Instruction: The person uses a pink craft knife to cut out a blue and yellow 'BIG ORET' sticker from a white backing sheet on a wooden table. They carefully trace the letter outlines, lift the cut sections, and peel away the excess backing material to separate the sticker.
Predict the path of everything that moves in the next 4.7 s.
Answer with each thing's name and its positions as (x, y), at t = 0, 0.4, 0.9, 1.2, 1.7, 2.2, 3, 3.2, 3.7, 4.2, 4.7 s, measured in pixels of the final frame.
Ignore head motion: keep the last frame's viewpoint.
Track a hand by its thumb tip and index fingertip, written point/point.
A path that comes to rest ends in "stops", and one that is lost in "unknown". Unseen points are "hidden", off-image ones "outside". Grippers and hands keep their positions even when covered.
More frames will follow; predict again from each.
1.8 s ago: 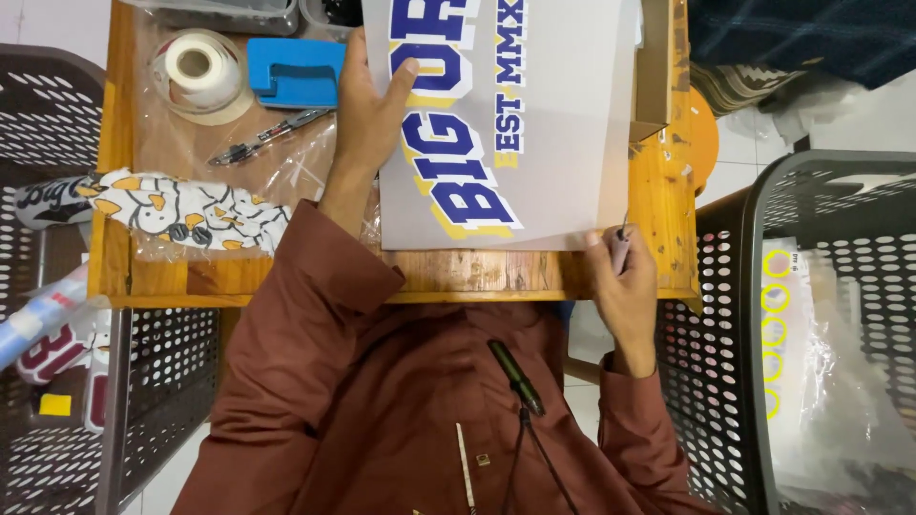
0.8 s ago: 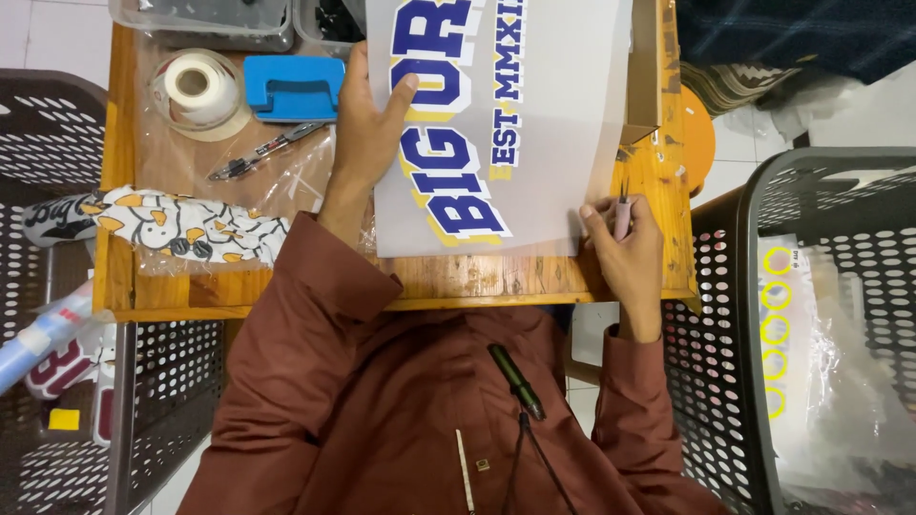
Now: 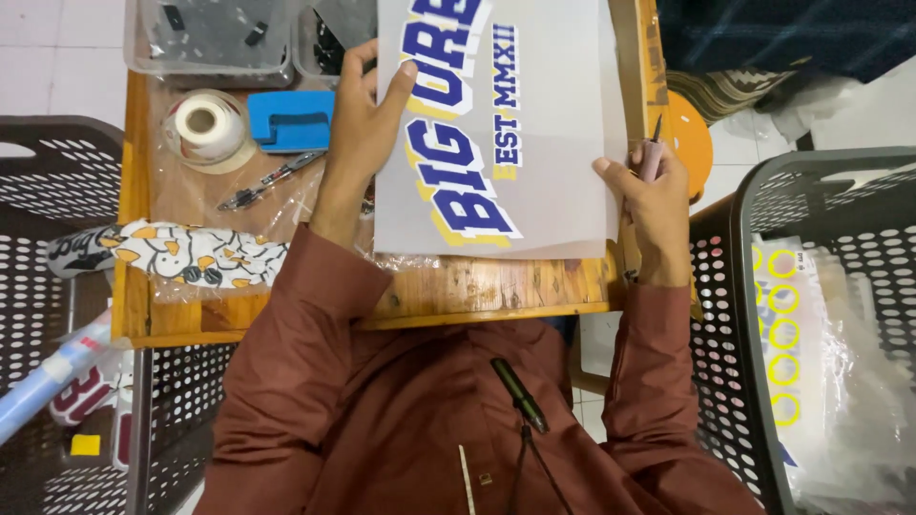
translucent sheet with blue BIG ORET print: (499, 100) (502, 105) (499, 117) (499, 124) (505, 127) (503, 128) (487, 111) (484, 118) (494, 131) stops
pink cutting tool: (651, 157) (659, 178) (623, 236) (618, 236) (638, 238) (626, 247) (540, 313) stops
left hand: (409, 66)/(392, 51) (401, 197)/(353, 141) (394, 208)/(372, 172) (386, 210)/(377, 185) (341, 264)/(389, 218) (512, 252)/(507, 259) (512, 235)/(505, 234) (513, 245)/(474, 218) (512, 245)/(504, 258) (509, 249)/(506, 262) (516, 257)/(513, 270)
right hand: (602, 158)/(654, 182) (614, 172)/(635, 170) (579, 237)/(609, 245) (572, 234)/(601, 244) (595, 239)/(620, 241) (592, 239)/(610, 241) (553, 287)/(523, 285) (554, 282)/(524, 283) (553, 280)/(522, 287) stops

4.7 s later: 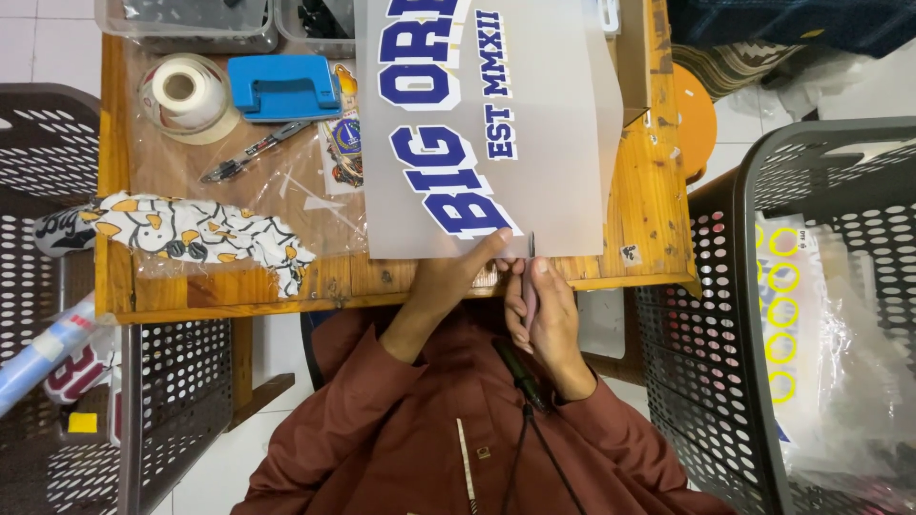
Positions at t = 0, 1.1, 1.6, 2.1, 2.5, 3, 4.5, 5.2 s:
pink cutting tool: (530, 289) (531, 290) (531, 290) (531, 290) (532, 290) (533, 288) (550, 317) (545, 284)
right hand: (545, 259)/(514, 266) (548, 261)/(515, 268) (547, 260)/(515, 268) (547, 261)/(514, 268) (547, 261)/(516, 272) (548, 258)/(518, 268) (547, 293)/(525, 319) (551, 257)/(519, 254)

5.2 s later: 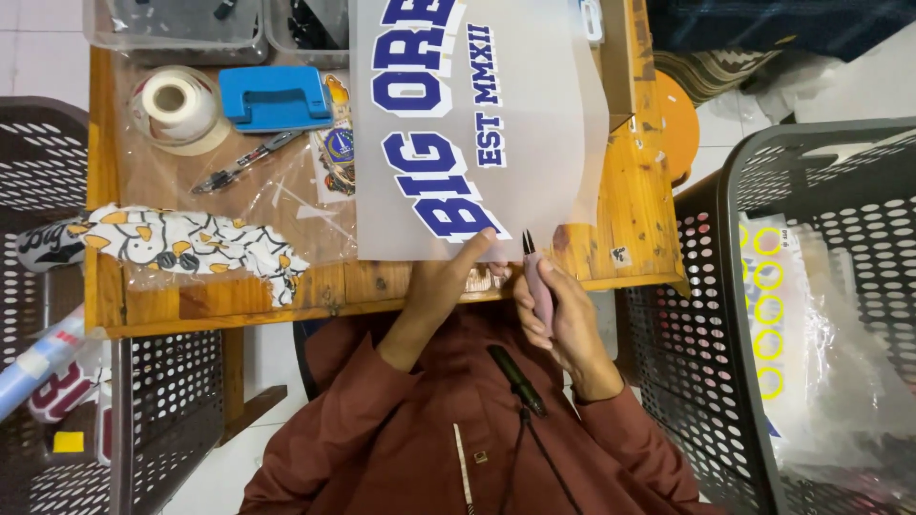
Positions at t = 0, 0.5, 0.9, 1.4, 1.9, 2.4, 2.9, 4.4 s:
translucent sheet with blue BIG ORET print: (477, 110) (470, 115) (452, 110) (443, 118) (453, 130) (456, 131) (455, 133) (463, 127)
pink cutting tool: (538, 286) (532, 297) (557, 291) (526, 288) (520, 291) (516, 284) (521, 282) (516, 274)
left hand: (500, 227)/(499, 246) (498, 237)/(474, 225) (468, 231)/(475, 262) (473, 237)/(483, 260) (477, 242)/(467, 262) (485, 249)/(483, 274) (486, 260)/(481, 285) (482, 259)/(477, 285)
right hand: (543, 259)/(511, 257) (542, 267)/(505, 267) (560, 260)/(525, 257) (532, 252)/(503, 301) (525, 264)/(497, 271) (527, 262)/(503, 268) (532, 256)/(506, 290) (527, 249)/(501, 283)

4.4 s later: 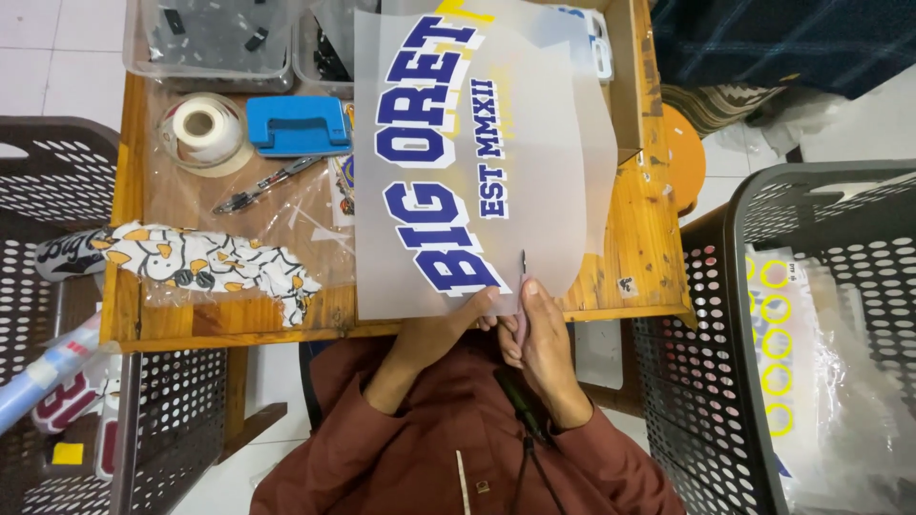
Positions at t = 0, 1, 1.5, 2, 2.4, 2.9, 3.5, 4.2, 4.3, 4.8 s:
translucent sheet with blue BIG ORET print: (475, 163) (472, 165) (477, 166) (480, 170) (480, 171) (482, 175) (487, 183) (491, 188) stops
pink cutting tool: (522, 305) (522, 297) (526, 293) (528, 291) (528, 291) (527, 292) (531, 289) (532, 296) (534, 299) (538, 304)
left hand: (490, 290)/(485, 315) (494, 295)/(487, 318) (498, 293)/(490, 321) (501, 301)/(492, 330) (504, 302)/(495, 330) (504, 308)/(491, 337) (508, 316)/(498, 344) (492, 335)/(483, 323) (470, 342)/(449, 278) (408, 251)/(419, 205)
right hand: (534, 281)/(508, 313) (535, 272)/(512, 304) (536, 267)/(510, 292) (540, 267)/(511, 290) (537, 266)/(508, 289) (536, 267)/(507, 291) (538, 262)/(509, 279) (545, 267)/(518, 291) (540, 270)/(517, 303) (541, 275)/(519, 304)

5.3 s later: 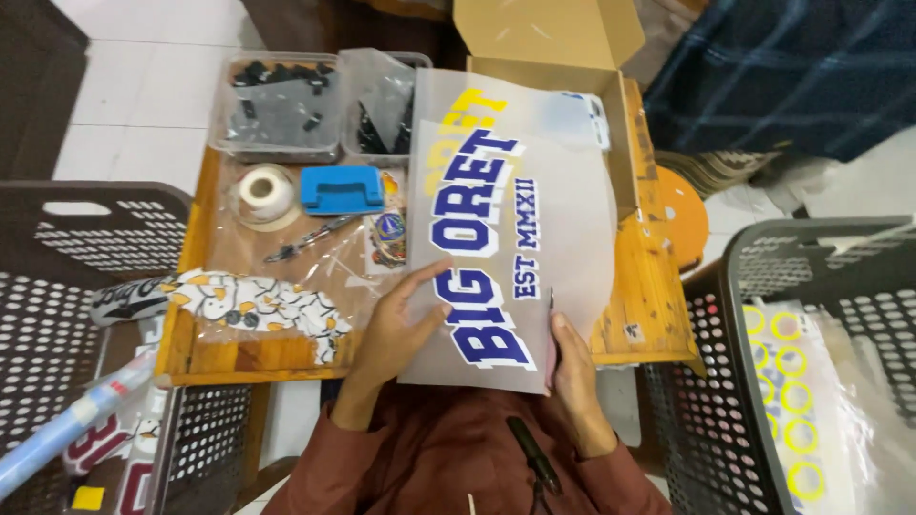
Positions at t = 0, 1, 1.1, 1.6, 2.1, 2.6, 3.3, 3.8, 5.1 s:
translucent sheet with blue BIG ORET print: (507, 243) (490, 248) (490, 248) (489, 250) (487, 249) (489, 252) (493, 258) stops
pink cutting tool: (551, 343) (536, 339) (536, 337) (535, 337) (542, 341) (538, 340) (545, 334) (542, 332) (542, 326)
left hand: (449, 309)/(448, 261) (437, 306)/(419, 248) (439, 307)/(421, 249) (440, 310)/(418, 252) (439, 308)/(415, 250) (429, 302)/(410, 252) (440, 317)/(417, 255) (443, 316)/(425, 257) (442, 325)/(424, 263)
right hand: (556, 323)/(541, 317) (542, 312)/(515, 315) (537, 312)/(512, 316) (540, 316)/(515, 311) (543, 319)/(518, 311) (541, 324)/(515, 318) (550, 325)/(520, 326) (549, 319)/(521, 339) (549, 319)/(520, 341)

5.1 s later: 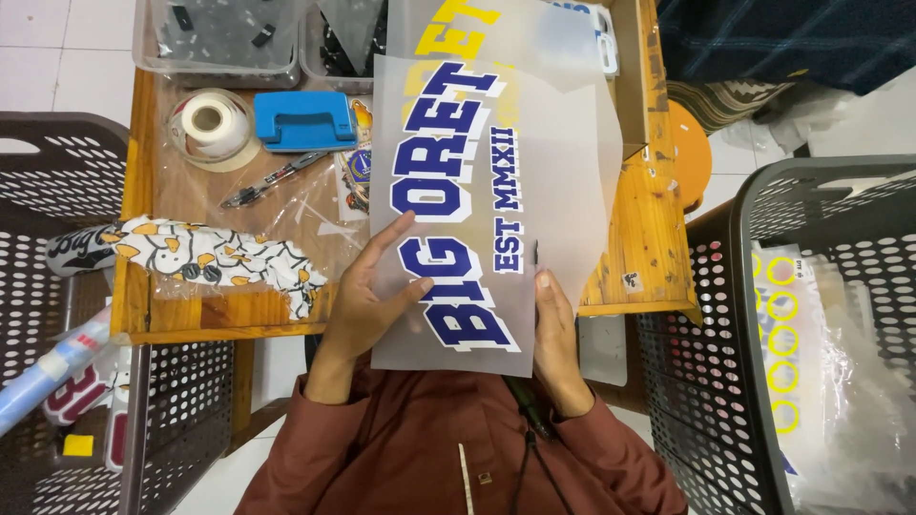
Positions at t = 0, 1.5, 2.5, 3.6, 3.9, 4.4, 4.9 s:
translucent sheet with blue BIG ORET print: (490, 209) (500, 224) (505, 231) (506, 236) stops
pink cutting tool: (537, 283) (548, 271) (552, 255) (554, 246) (554, 243) stops
left hand: (427, 283)/(406, 214) (436, 294)/(416, 225) (439, 300)/(421, 230) (437, 306)/(421, 234) stops
right hand: (545, 276)/(512, 299) (558, 270)/(523, 290) (561, 270)/(526, 288) (565, 268)/(531, 283) (568, 267)/(533, 280) (568, 260)/(533, 272) (564, 259)/(530, 273)

